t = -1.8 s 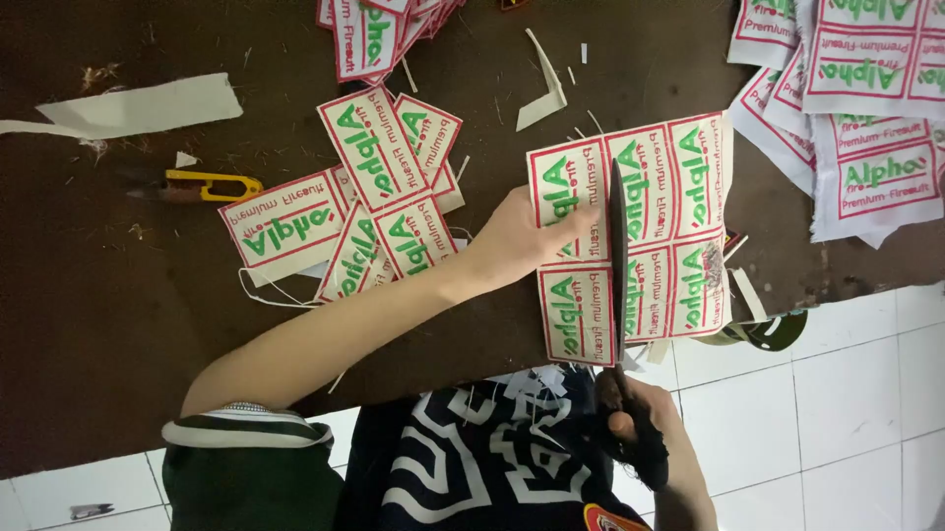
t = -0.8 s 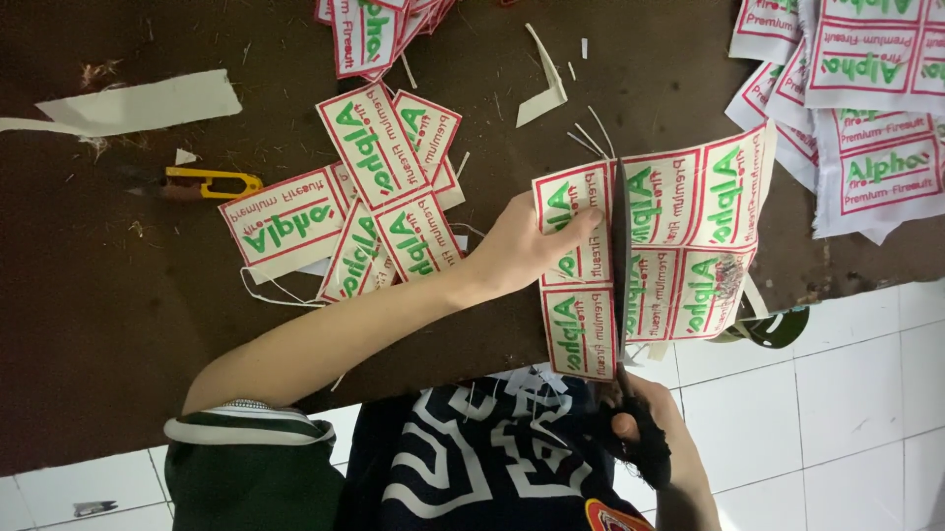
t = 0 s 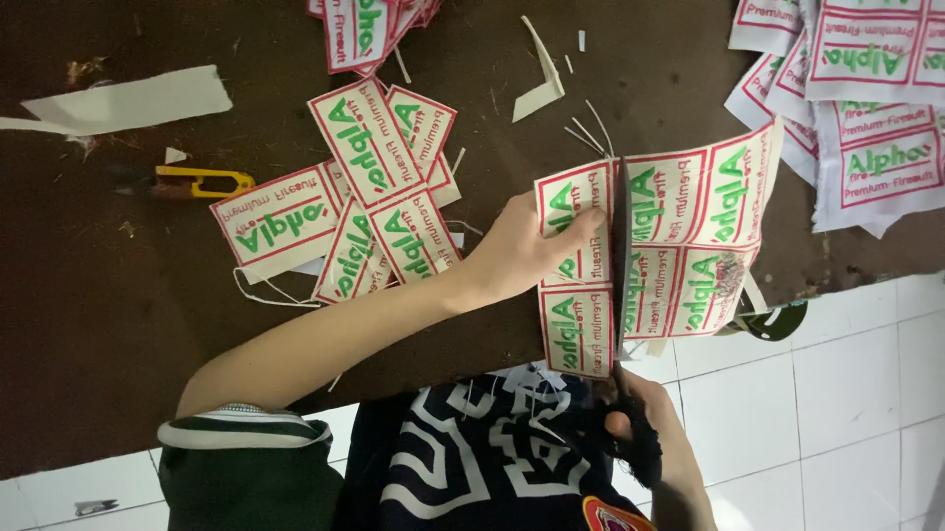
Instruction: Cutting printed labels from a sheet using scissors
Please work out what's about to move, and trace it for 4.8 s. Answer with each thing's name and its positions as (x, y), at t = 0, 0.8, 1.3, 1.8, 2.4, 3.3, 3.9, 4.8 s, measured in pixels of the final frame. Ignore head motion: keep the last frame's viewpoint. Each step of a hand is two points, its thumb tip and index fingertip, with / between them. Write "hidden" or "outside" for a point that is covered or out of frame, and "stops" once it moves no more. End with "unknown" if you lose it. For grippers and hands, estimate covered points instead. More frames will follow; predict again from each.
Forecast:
smudged sheet of Alpha labels: (650, 248) (648, 251) (641, 241) (624, 237) (645, 253) (646, 254) (675, 248) (678, 239)
strip of two Alpha labels: hidden hidden hidden hidden hidden hidden (568, 286) (410, 236)
loose pile of cut Alpha labels: (347, 193) (347, 193) (347, 193) (347, 193) (347, 193) (347, 193) (347, 193) (332, 208)
left hand: (600, 218)/(600, 231) (602, 223)/(613, 231) (599, 208)/(588, 231) (587, 196)/(575, 220) (597, 230)/(588, 246) (600, 231)/(603, 241) (601, 233)/(610, 230) (442, 217)/(407, 134)
right hand: (613, 416)/(568, 374) (626, 428)/(570, 370) (637, 429)/(599, 410) (641, 433)/(576, 386) (632, 425)/(573, 383) (615, 413)/(602, 413) (607, 413)/(605, 417) (606, 409)/(612, 418)

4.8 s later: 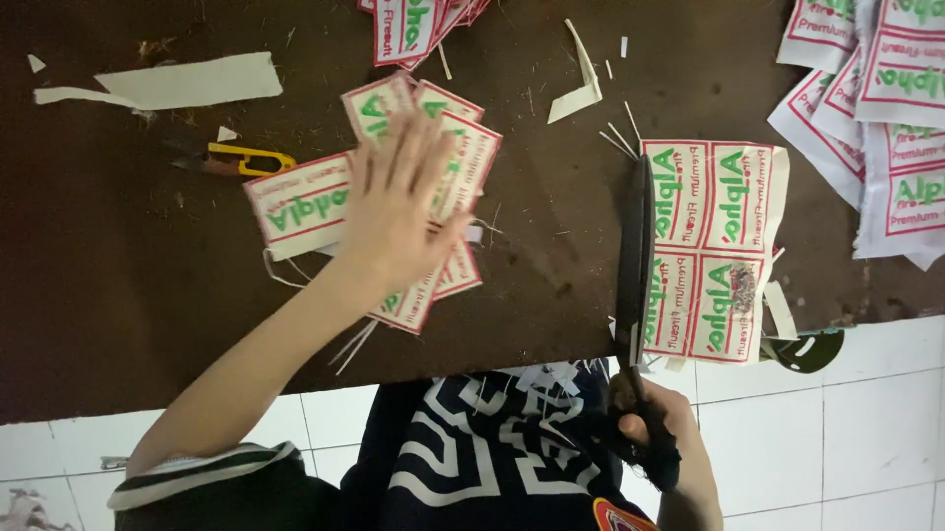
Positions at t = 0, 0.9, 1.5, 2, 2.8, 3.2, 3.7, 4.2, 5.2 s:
large black scissors: (631, 354) (696, 388) (697, 378) (656, 376) (624, 388) (617, 361) stops
smudged sheet of Alpha labels: (709, 251) (709, 251) (731, 261) (623, 148) (608, 143) (607, 149) stops
strip of two Alpha labels: (440, 224) (291, 137) stops
loose pile of cut Alpha labels: (369, 192) (217, 113) stops
left hand: (472, 209)/(446, 126) (609, 248)/(608, 212) (734, 289)/(738, 280) (594, 184)/(619, 146) (581, 172)/(599, 143) (589, 177)/(603, 147) (586, 175)/(601, 156) (587, 175)/(603, 143) (587, 175)/(604, 140)
right hand: (621, 414)/(626, 426) (726, 503)/(660, 465) (693, 467)/(659, 441) (668, 482)/(636, 451) (659, 487)/(599, 449) (637, 454)/(594, 420) (643, 452)/(599, 421) (642, 452)/(601, 423) (618, 440)/(602, 427)

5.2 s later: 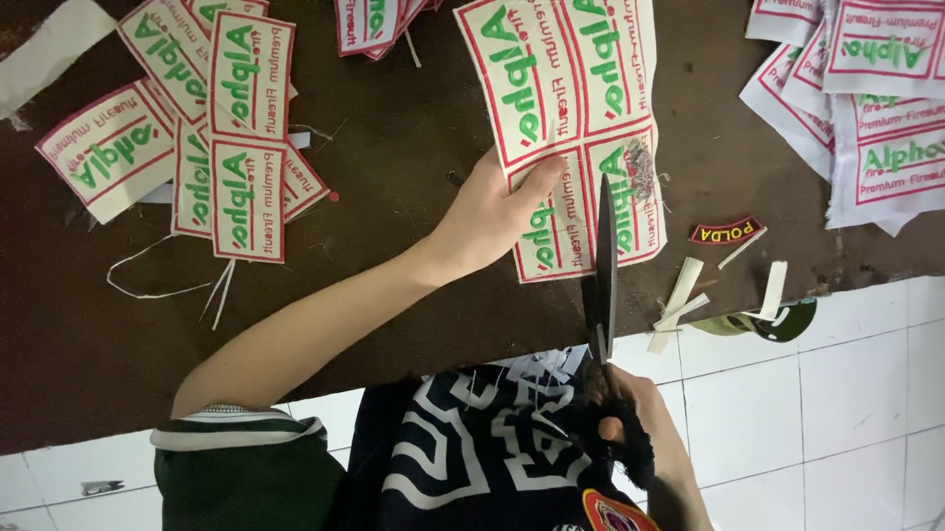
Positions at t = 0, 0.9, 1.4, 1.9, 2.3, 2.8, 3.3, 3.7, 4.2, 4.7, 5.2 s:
smudged sheet of Alpha labels: (579, 140) (582, 141) (584, 140) (596, 170) (597, 170) (593, 171) (608, 196) (610, 197) (605, 195) (598, 194) (606, 205)
left hand: (562, 162)/(577, 126) (561, 163)/(575, 119) (565, 164)/(579, 121) (580, 200)/(597, 160) (580, 198)/(599, 161) (578, 203)/(594, 168) (587, 227)/(604, 198) (591, 225)/(609, 200) (588, 219)/(604, 194) (587, 220)/(597, 187) (593, 228)/(612, 203)
right hand: (608, 426)/(592, 414) (599, 418)/(610, 413) (615, 426)/(608, 413) (619, 428)/(600, 412) (604, 421)/(590, 415) (597, 414)/(604, 413) (603, 415)/(596, 409) (590, 415)/(595, 410) (626, 436)/(579, 398) (620, 425)/(594, 412) (611, 421)/(588, 411)

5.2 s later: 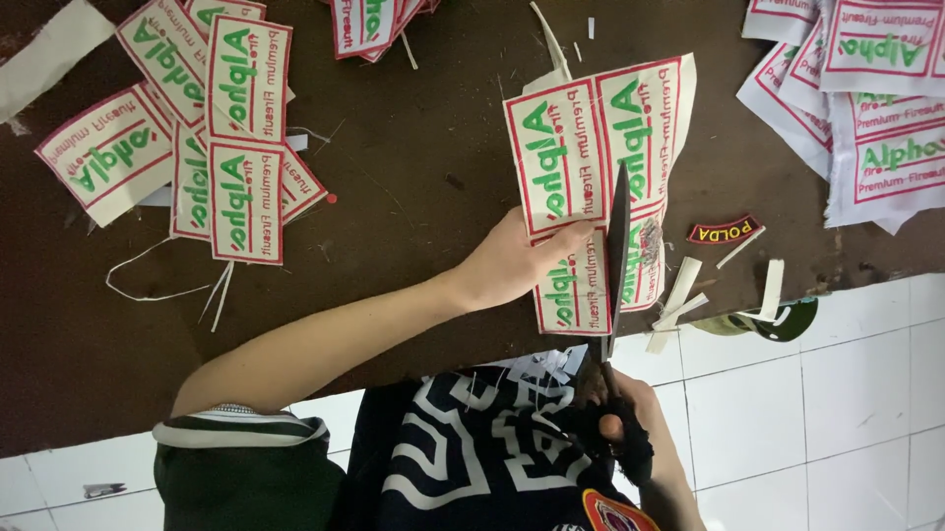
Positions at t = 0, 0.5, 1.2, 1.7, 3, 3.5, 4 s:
smudged sheet of Alpha labels: (602, 207) (609, 206) (613, 236) (601, 234) stops
left hand: (589, 229)/(608, 204) (588, 219)/(605, 194) (593, 241)/(614, 226) (586, 216)/(596, 203) stops
right hand: (609, 423)/(586, 412) (597, 412)/(595, 412) (609, 419)/(584, 405) (599, 419)/(595, 411) (596, 418)/(558, 378) (617, 432)/(582, 415) (577, 412)/(578, 396)

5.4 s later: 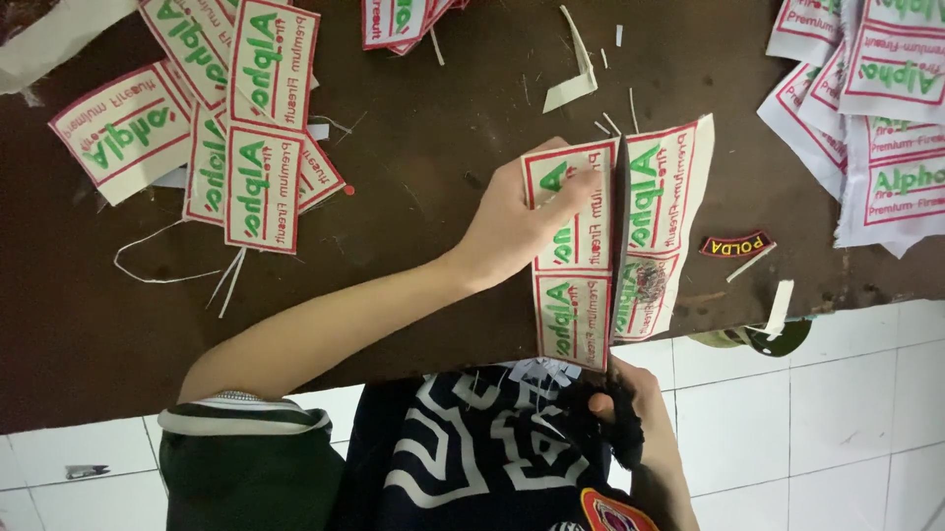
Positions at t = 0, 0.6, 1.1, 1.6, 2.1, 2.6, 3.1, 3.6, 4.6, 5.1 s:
large black scissors: (611, 333) (611, 331) (608, 332) (611, 331) (602, 330) (673, 352) (678, 347) (677, 344) (679, 336) (671, 334)
smudged sheet of Alpha labels: (617, 251) (632, 257) (649, 255) (654, 239) (654, 239) (654, 239) (645, 238) (590, 264) (626, 216) (632, 207)
strip of two Alpha labels: hidden hidden (572, 278) (569, 266) (257, 134) (288, 155) stops
left hand: (595, 175)/(596, 186) (602, 199)/(577, 219) (600, 196)/(565, 216) (598, 185)/(580, 209) (250, 26)/(233, 13) (552, 239)/(618, 209) (593, 303)/(651, 282) (593, 352)/(630, 298) (621, 226)/(623, 240) (617, 220)/(642, 210)
right hand: (598, 400)/(560, 363) (615, 417)/(559, 355) (603, 404)/(567, 374) (604, 405)/(562, 365) (598, 401)/(599, 402) (666, 435)/(627, 412) (672, 414)/(634, 411) (667, 409)/(636, 405) (703, 434)/(654, 392) (678, 419)/(632, 390)

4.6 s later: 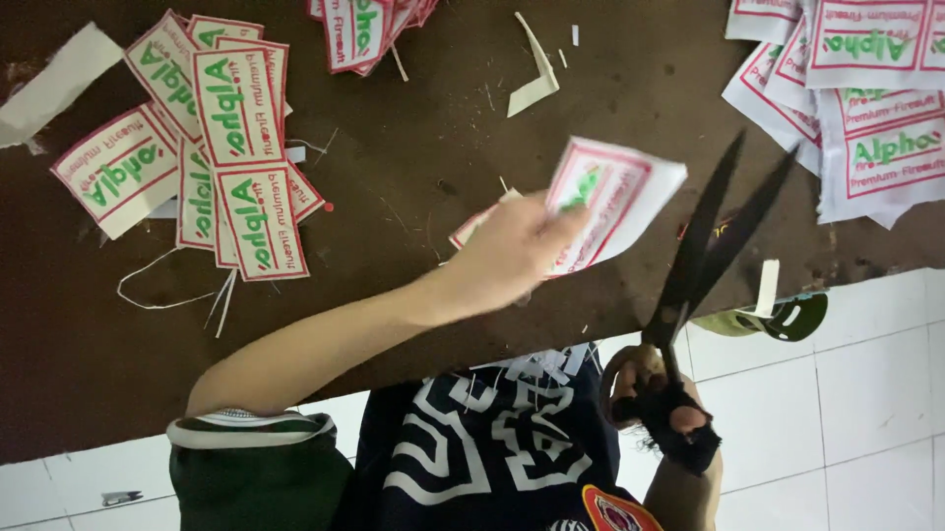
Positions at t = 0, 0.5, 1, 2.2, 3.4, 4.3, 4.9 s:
large black scissors: (664, 324) (654, 323) (658, 323) (687, 331) (665, 347) (655, 340) (647, 353)
smudged sheet of Alpha labels: (591, 209) (585, 201) (569, 218) (212, 102) stops
large sheet of Alpha labels: (881, 40) (881, 40) (881, 40) outside (776, 60) (897, 57) (688, 125)
left hand: (584, 219)/(594, 233) (571, 213)/(599, 203) (566, 244)/(554, 201) (838, 93)/(865, 52) (556, 107)/(484, 48) (775, 123)/(805, 143) (511, 175)/(454, 163)
right hand: (691, 421)/(646, 383) (665, 407)/(621, 383) (657, 403)/(620, 384) (667, 398)/(623, 388) (616, 393)/(601, 386) (601, 383)/(591, 381) (586, 385)/(583, 379)

